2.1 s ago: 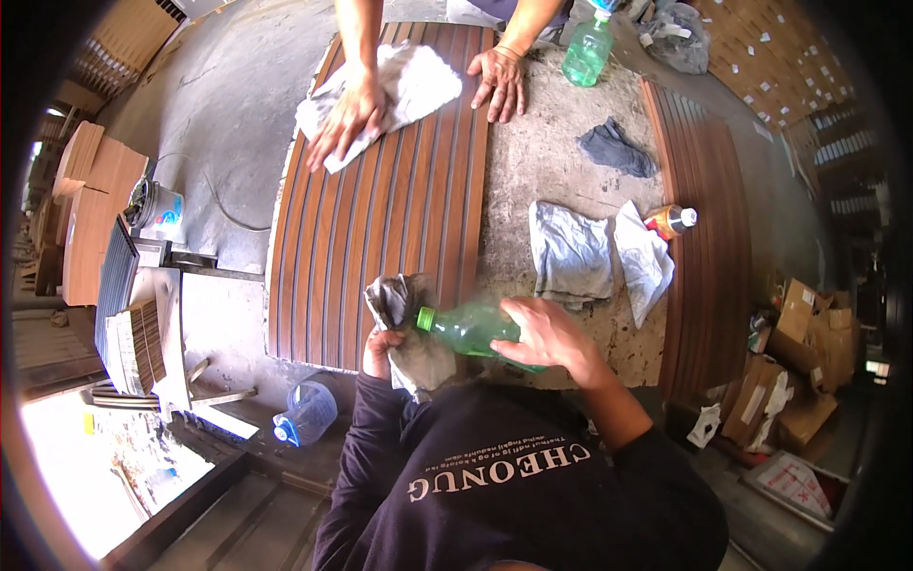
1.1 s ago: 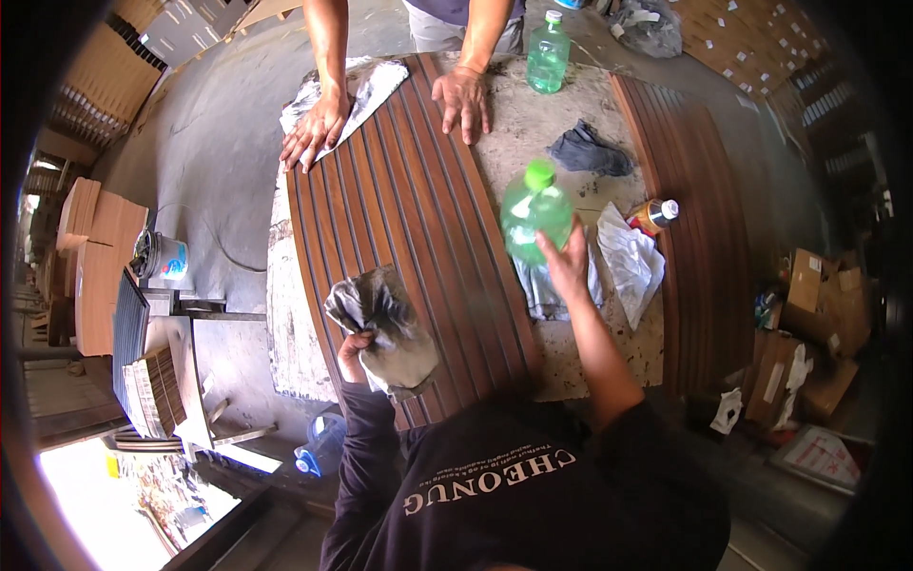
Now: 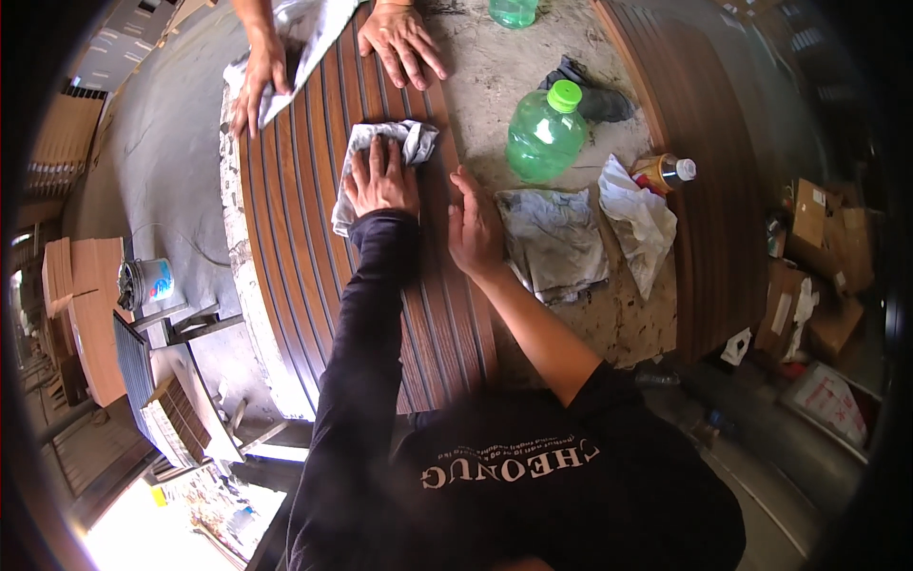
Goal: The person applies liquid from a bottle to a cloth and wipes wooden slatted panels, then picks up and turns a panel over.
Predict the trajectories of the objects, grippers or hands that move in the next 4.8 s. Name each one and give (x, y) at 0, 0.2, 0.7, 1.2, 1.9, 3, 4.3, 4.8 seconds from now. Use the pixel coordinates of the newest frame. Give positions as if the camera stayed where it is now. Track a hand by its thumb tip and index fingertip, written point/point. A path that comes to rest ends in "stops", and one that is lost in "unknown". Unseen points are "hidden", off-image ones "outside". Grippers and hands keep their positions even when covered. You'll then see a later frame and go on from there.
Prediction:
stained grey-white wiping cloth: (382, 168) (411, 231) (409, 261) (411, 254) (402, 187) (338, 345) (386, 335) (387, 352)
left hand: (410, 178)/(396, 149) (427, 234)/(416, 201) (426, 260)/(418, 230) (423, 245)/(415, 220) (409, 186)/(404, 163) (346, 355)/(340, 332) (391, 346)/(387, 318) (384, 358)/(381, 333)

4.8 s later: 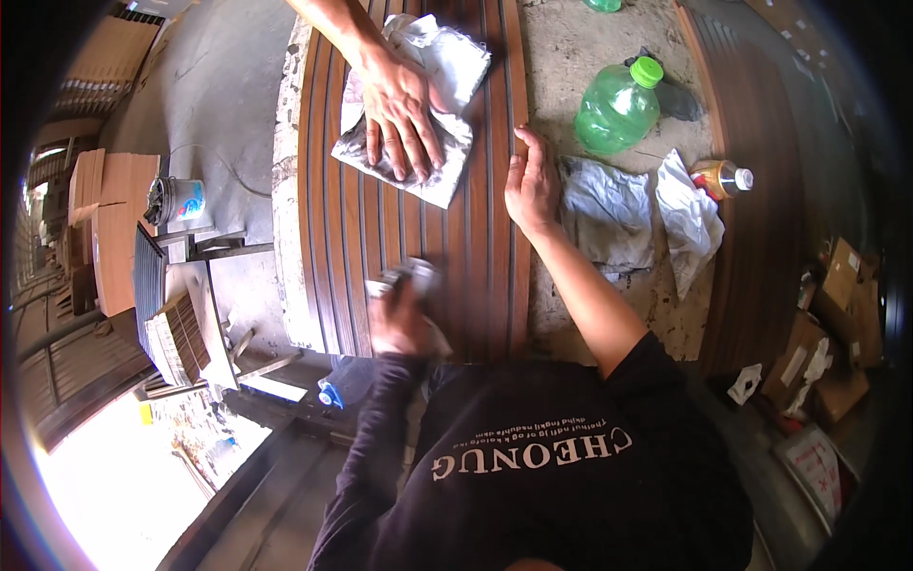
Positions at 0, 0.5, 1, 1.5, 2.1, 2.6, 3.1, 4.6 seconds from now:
stained grey-white wiping cloth: (407, 300) (483, 301) (387, 329) (368, 323) (352, 333) (340, 291) (332, 284) (358, 315)
left hand: (402, 306)/(404, 279) (456, 301)/(464, 274) (383, 338)/(376, 318) (374, 337)/(358, 316) (356, 345)/(343, 321) (341, 304)/(337, 280) (333, 298)/(327, 272) (373, 328)/(352, 306)
right hand: (516, 155)/(522, 130) (519, 154)/(522, 128) (524, 167)/(527, 133) (517, 248)/(520, 216) (532, 249)/(532, 221) (402, 298)/(397, 269) (390, 316)/(382, 285) (418, 308)/(403, 275)

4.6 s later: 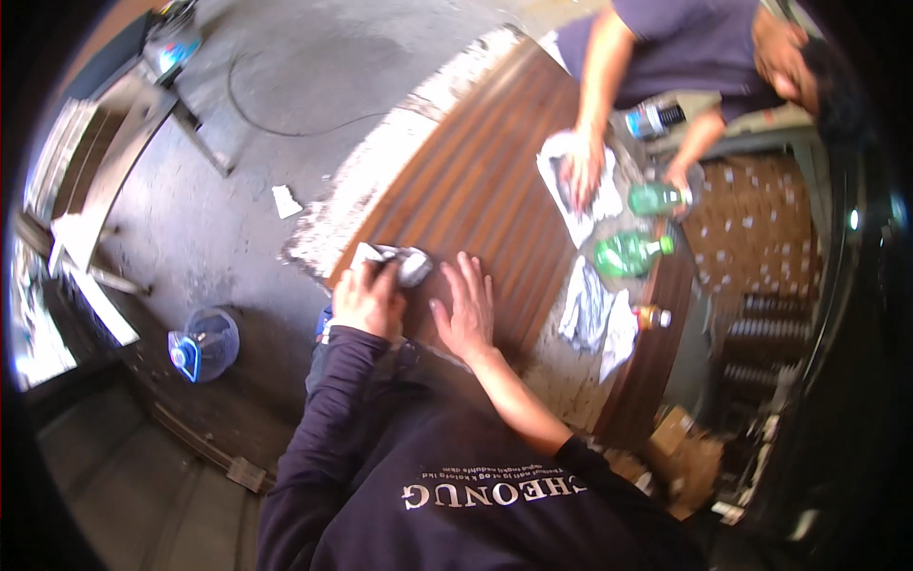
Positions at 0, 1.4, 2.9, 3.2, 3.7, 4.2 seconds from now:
stained grey-white wiping cloth: (389, 274) (485, 392) (517, 303) (522, 297) (528, 283) (536, 257)
left hand: (392, 296)/(395, 262) (485, 402)/(492, 381) (517, 304)/(525, 293) (524, 297)/(529, 285) (528, 283)/(535, 272) (537, 256)/(542, 246)
right hand: (440, 302)/(454, 267) (529, 315)/(545, 288) (532, 321)/(548, 290) (530, 324)/(548, 291) stops

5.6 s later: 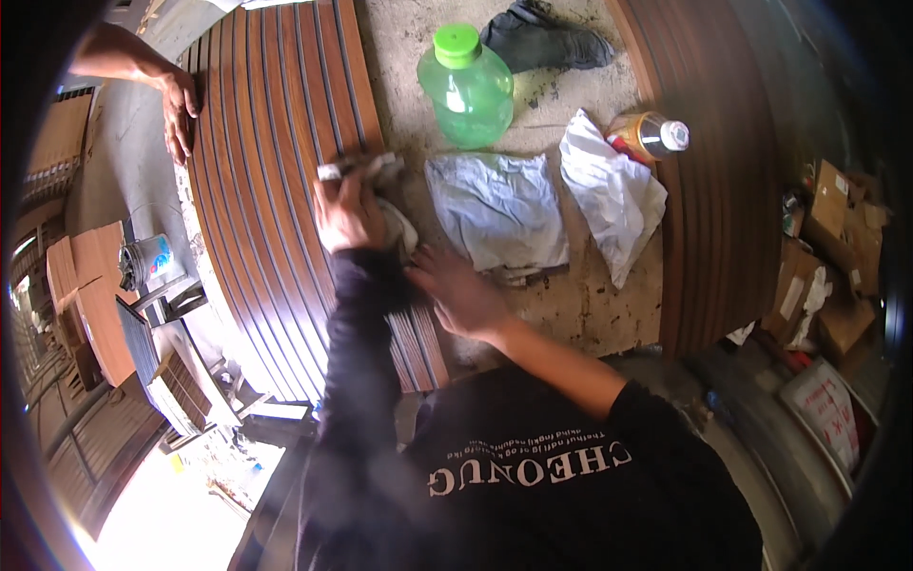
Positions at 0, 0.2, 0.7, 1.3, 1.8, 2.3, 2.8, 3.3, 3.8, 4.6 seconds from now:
stained grey-white wiping cloth: (365, 193) (343, 179) (366, 435) (392, 346) (410, 395) (412, 366) (420, 368) (432, 347) (400, 349) (310, 306)
left hand: (359, 180)/(356, 167) (344, 174)/(343, 159) (350, 427)/(356, 392) (364, 348)/(368, 333) (338, 402)/(377, 353) (385, 366)/(365, 353) (413, 360)/(404, 351) (389, 339)/(397, 329) (395, 363)/(374, 350) (325, 323)/(306, 309)
right hand: (432, 295)/(405, 268) (425, 301)/(397, 272) (424, 297)/(406, 253) (417, 346)/(412, 318) (418, 380)/(390, 337) (420, 339)/(410, 319) (404, 344)/(405, 335) (407, 316)/(410, 304) (393, 338)/(390, 326) (384, 118)/(438, 40)

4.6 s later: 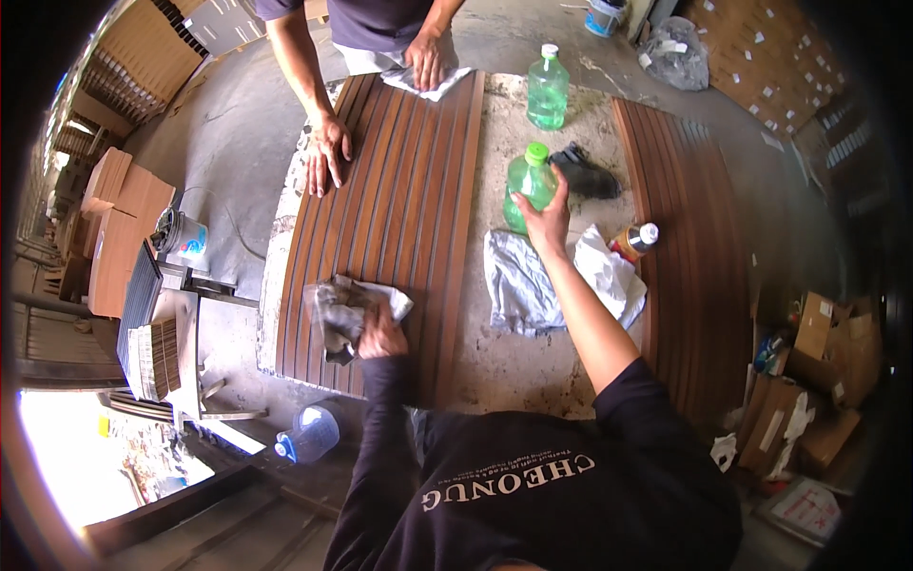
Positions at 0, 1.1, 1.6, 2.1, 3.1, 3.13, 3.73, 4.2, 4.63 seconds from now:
green plastic bottle with green cap: (531, 190) (488, 337) (492, 303) (558, 196) stops
stained grey-white wiping cloth: (354, 315) (403, 317) (373, 293) (405, 305) (396, 262) (394, 269) (395, 253) (403, 255) (396, 285)
left hand: (359, 335)/(349, 316) (432, 326)/(425, 318) (348, 306)/(364, 278) (464, 306)/(444, 271) (443, 256)/(445, 243) (443, 263)/(445, 250) (444, 230)/(446, 223) (445, 228)/(447, 222) (438, 265)/(438, 257)
right hand: (486, 192)/(530, 158) (473, 336)/(475, 298) (486, 311)/(487, 265) (551, 205)/(583, 179) (472, 232)/(467, 206) (473, 234)/(467, 207) (477, 234)/(475, 199) stops

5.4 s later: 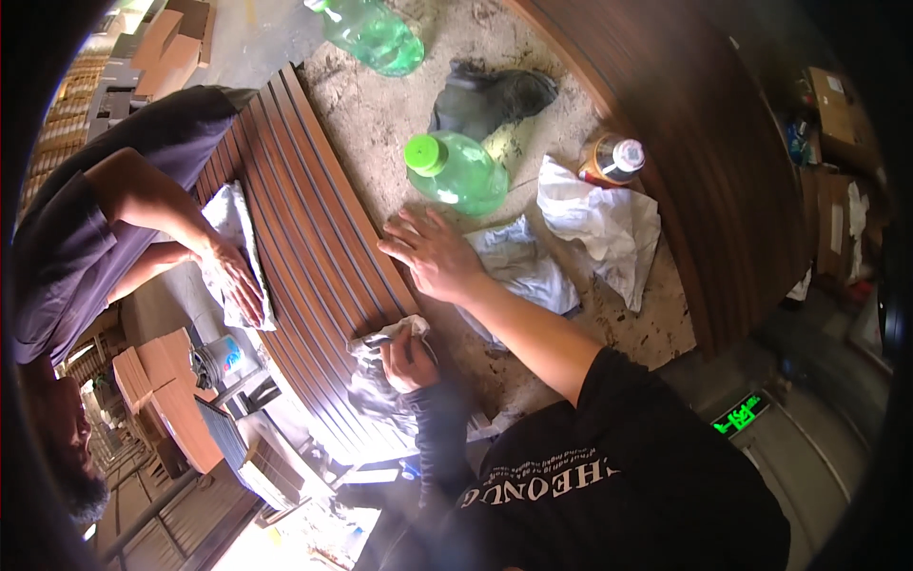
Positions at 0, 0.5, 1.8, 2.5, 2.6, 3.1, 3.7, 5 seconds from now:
stained grey-white wiping cloth: (387, 371) (404, 410) (323, 318) (312, 278) (304, 270) (298, 272) (406, 415) (371, 370)
left hand: (402, 333)/(395, 325) (430, 376)/(427, 367) (335, 259)/(329, 253) (322, 217)/(318, 214) (318, 206)/(313, 204) (320, 212)/(313, 213) (404, 435)/(378, 433) (372, 417)/(363, 410)
right hand: (403, 266)/(375, 249) (404, 267)/(374, 246) (396, 269)/(368, 249) (407, 269)/(377, 246) (408, 271)/(378, 245) (408, 267)/(374, 245) (401, 253)/(379, 235) (429, 348)/(436, 330)

